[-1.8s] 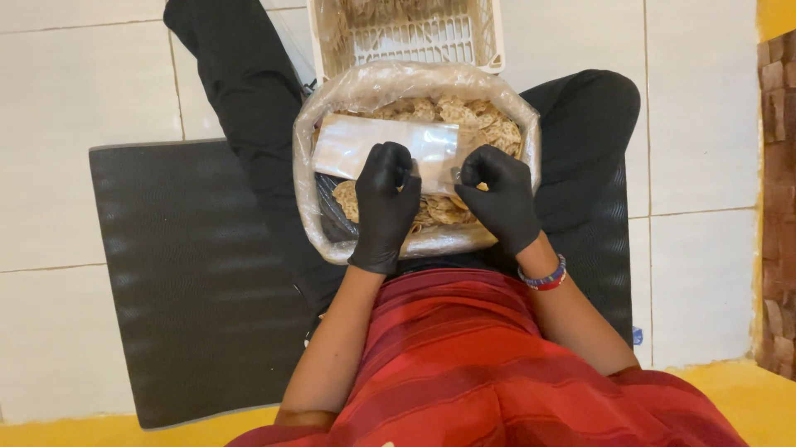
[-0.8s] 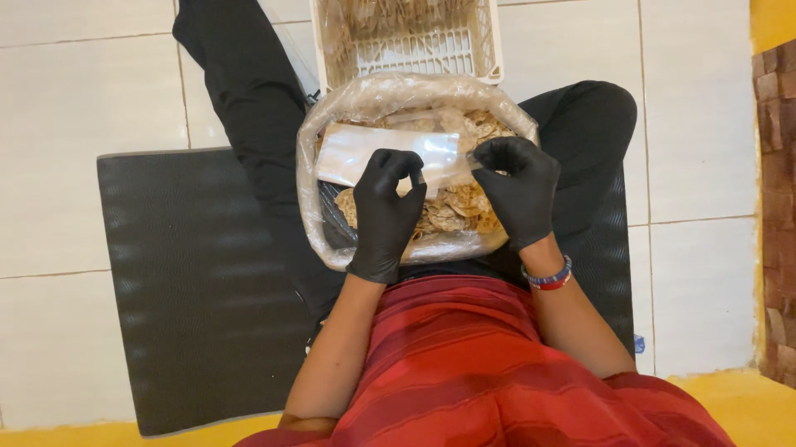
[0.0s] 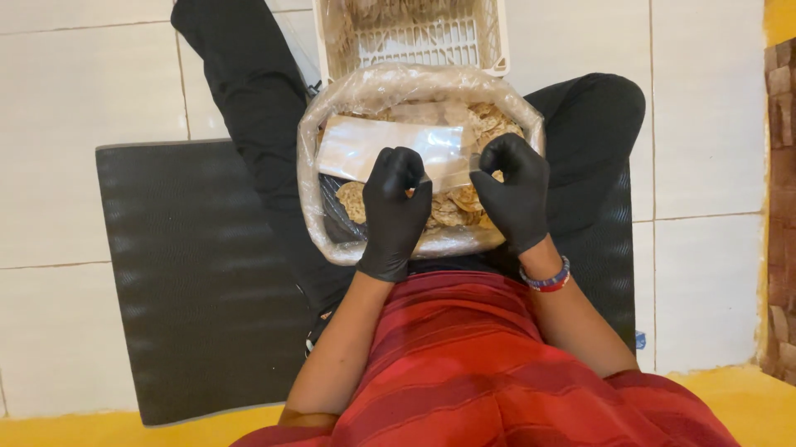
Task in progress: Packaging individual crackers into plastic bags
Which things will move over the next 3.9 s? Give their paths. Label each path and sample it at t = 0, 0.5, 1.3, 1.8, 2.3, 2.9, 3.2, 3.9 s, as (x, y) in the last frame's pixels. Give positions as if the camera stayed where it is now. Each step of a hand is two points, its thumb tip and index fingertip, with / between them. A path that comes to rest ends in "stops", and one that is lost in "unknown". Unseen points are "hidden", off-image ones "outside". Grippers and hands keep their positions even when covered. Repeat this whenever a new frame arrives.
small clear plastic bag: (448, 151) (460, 194) (451, 150) (450, 157) (451, 163) (451, 155) (451, 148) (454, 163)
left hand: (421, 178)/(420, 179) (443, 216)/(440, 208) (427, 174)/(418, 168) (427, 186)/(417, 175) (429, 185)/(420, 174) (426, 181)/(419, 172) (426, 172)/(419, 168) (434, 177)/(430, 172)
right hand: (480, 170)/(487, 166) (482, 199)/(488, 194) (483, 161)/(483, 155) (479, 174)/(480, 167) (479, 171)/(485, 160) (480, 171)/(482, 151) (480, 164)/(480, 144) (477, 162)/(477, 156)

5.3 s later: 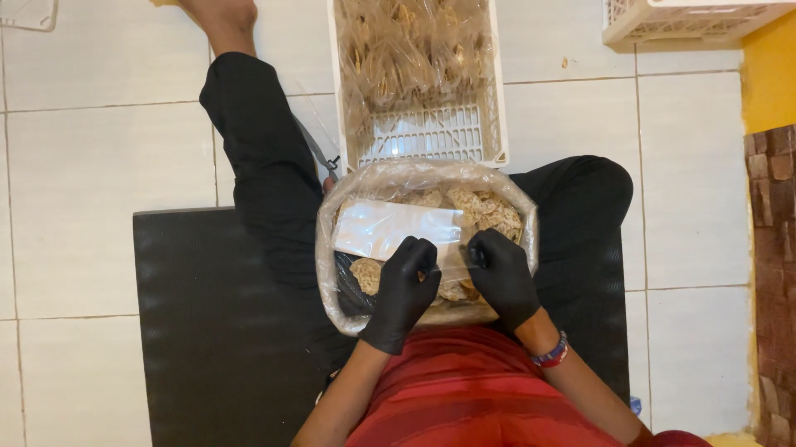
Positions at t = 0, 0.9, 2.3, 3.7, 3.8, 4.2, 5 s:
small clear plastic bag: (453, 257) (449, 262) (443, 248) (446, 237) (448, 238) (448, 224) (440, 232)
left hand: (435, 269)/(429, 269) (423, 266)/(428, 257) (427, 264)/(425, 260) (433, 237)/(439, 254) (434, 239)/(439, 253) (444, 232)/(441, 226) (443, 237)/(431, 230)
right hand: (471, 262)/(472, 258) (475, 262)/(477, 255) (469, 255)/(472, 257) (467, 253)/(467, 254) (471, 255)/(473, 255) (467, 238)/(472, 235) (446, 245)/(448, 230)

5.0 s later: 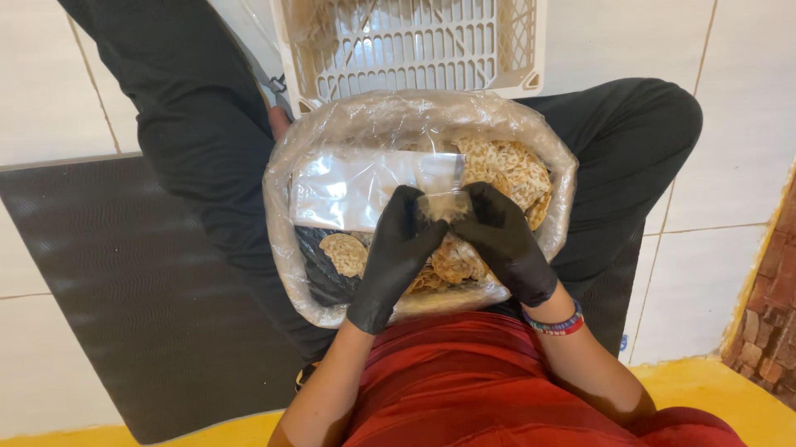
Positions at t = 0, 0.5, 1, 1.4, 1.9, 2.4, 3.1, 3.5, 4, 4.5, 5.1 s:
small clear plastic bag: (443, 206) (444, 207) (454, 212) (441, 206) (458, 206) (451, 199) (463, 201) (466, 205) (463, 204) (465, 193) (469, 209)
left hand: (450, 221)/(432, 207) (437, 221)/(431, 214) (438, 242)/(438, 203) (417, 216)/(412, 193) (431, 229)/(430, 225) (421, 216)/(427, 191) (441, 224)/(429, 224) (447, 236)/(436, 227) (442, 235)/(435, 224) (444, 230)/(434, 226) (451, 242)/(448, 232)
right hand: (450, 222)/(451, 196) (457, 213)/(465, 204) (472, 207)/(478, 185) (466, 222)/(467, 190) (480, 189)/(502, 185) (481, 201)/(491, 186) (490, 201)/(501, 188) (497, 214)/(501, 210) (491, 222)/(499, 219) (495, 215)/(505, 213) (490, 224)/(490, 214)

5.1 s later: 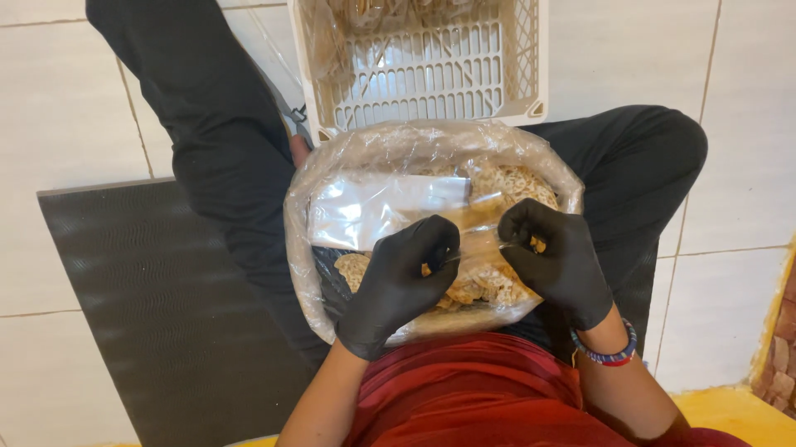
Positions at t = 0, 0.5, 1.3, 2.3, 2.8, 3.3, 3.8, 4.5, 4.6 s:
small clear plastic bag: (478, 230) (471, 222) (455, 206) (466, 239) (463, 240) (461, 241) (468, 242) (456, 244) (447, 239)
left hand: (460, 261)/(457, 251) (454, 238)/(454, 229) (446, 208)/(444, 197) (476, 209)/(462, 227) (458, 186)/(459, 207) (460, 205)/(460, 214) (450, 210)/(461, 212) (447, 192)/(456, 209) (440, 180)/(446, 197)
right hand: (498, 244)/(497, 234) (495, 244)/(498, 234) (469, 236)/(455, 218) (492, 231)/(511, 235) (474, 220)/(491, 227) (465, 239)/(471, 243) (468, 237)/(481, 238) (467, 230)/(503, 234) (464, 233)/(494, 232)

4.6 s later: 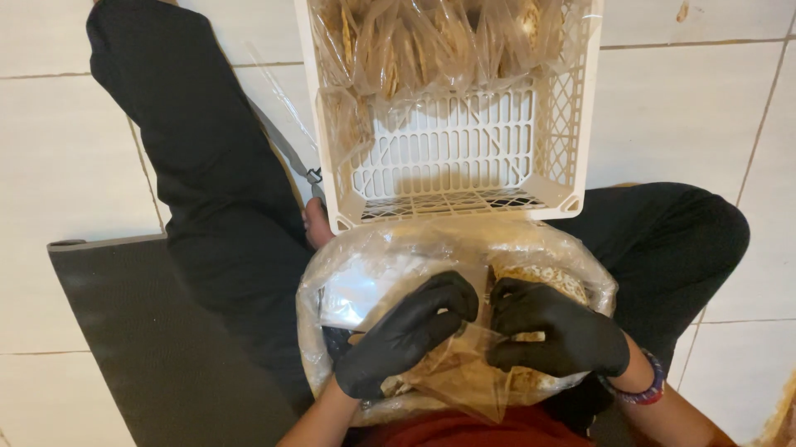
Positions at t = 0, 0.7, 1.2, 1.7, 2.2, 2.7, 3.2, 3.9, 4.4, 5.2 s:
small clear plastic bag: (465, 370) (485, 412) (472, 432) outside (485, 430) (485, 436) (469, 417) (384, 410) (425, 433) (448, 441)
round golden cracker: hidden hidden hidden hidden hidden hidden hidden (544, 319) (540, 316) (541, 423)
left hand: (462, 314)/(466, 324) (430, 398)/(460, 400) (437, 446)/(469, 439) outside outside/(508, 425) (466, 425)/(498, 397) (457, 436)/(459, 385) outside/(413, 349) outside/(419, 388) outside/(434, 385)
right hand: (483, 360)/(515, 353) (507, 438)/(496, 407) (504, 437)/(481, 416) (493, 446)/(470, 437) (486, 437)/(494, 413) outside outside (503, 355)/(497, 324) (527, 313)/(520, 298) (562, 418)/(572, 391)

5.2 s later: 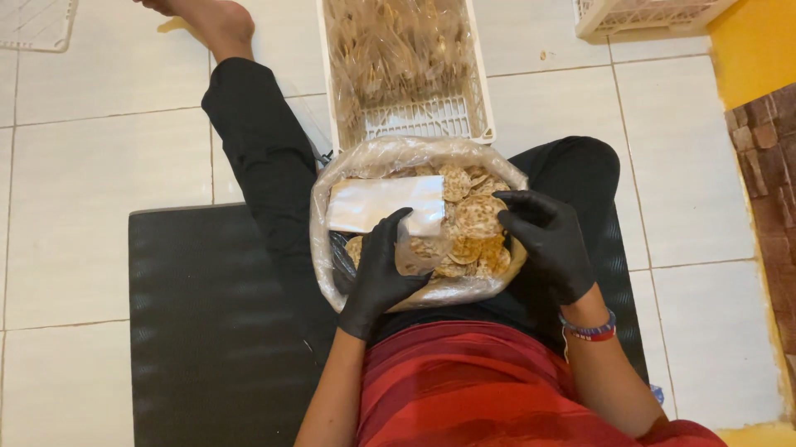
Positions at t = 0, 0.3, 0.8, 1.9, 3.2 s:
small clear plastic bag: (419, 248) (431, 229) (446, 236) (472, 244) (416, 223)
round golden cracker: (480, 216) (491, 201) (459, 235) (453, 247) (397, 226)
left hand: (437, 271)/(405, 202) (428, 260)/(413, 188) (444, 267)/(431, 196) (416, 233)/(434, 218) (377, 217)/(388, 199)
right hand: (496, 216)/(497, 194) (508, 204)/(521, 179) (471, 231)/(480, 216) (469, 249)/(474, 233) (468, 218)/(469, 201)

